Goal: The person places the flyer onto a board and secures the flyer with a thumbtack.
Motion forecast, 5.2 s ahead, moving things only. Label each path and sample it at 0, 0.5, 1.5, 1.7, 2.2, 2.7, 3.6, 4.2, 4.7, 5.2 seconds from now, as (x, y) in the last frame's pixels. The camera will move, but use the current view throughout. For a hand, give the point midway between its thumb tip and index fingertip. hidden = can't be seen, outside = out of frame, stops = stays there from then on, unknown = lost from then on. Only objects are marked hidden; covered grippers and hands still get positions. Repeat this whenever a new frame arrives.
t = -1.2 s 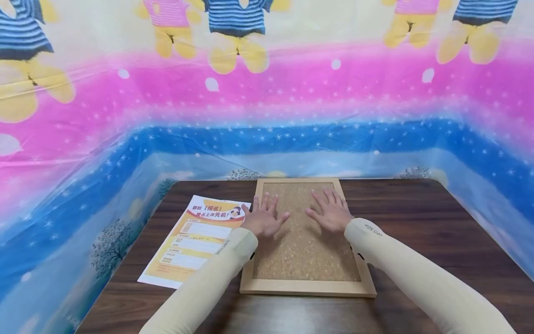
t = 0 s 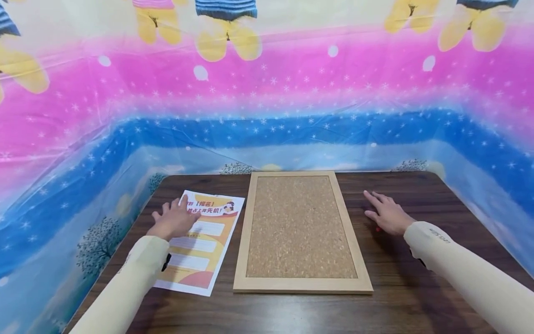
orange and white printed flyer: (190, 241) (190, 241) (193, 239) (194, 238) (196, 219) (213, 199) (273, 212) (290, 223) (295, 222) (298, 222)
small thumbtack: hidden hidden (374, 226) (373, 225) (367, 210) (358, 204) (352, 199) (349, 193) (327, 190) (315, 184)
left hand: (192, 204) (170, 226) (165, 227) (167, 222) (161, 205) (177, 193) (237, 202) (251, 210) (258, 213) (260, 219)

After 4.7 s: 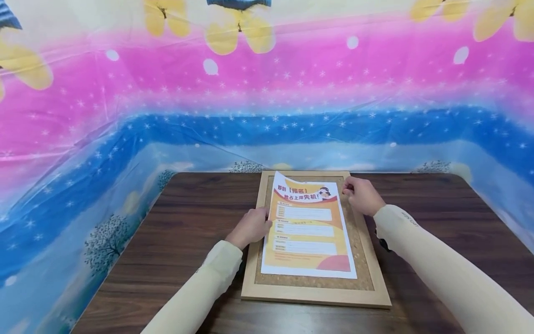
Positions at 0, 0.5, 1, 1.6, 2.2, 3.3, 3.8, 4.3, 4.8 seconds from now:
small thumbtack: (342, 192) (329, 186) (318, 182) (313, 183) (312, 184) (311, 184) (311, 183) (311, 183) hidden
right hand: (336, 191) (322, 185) (310, 180) (305, 182) stops

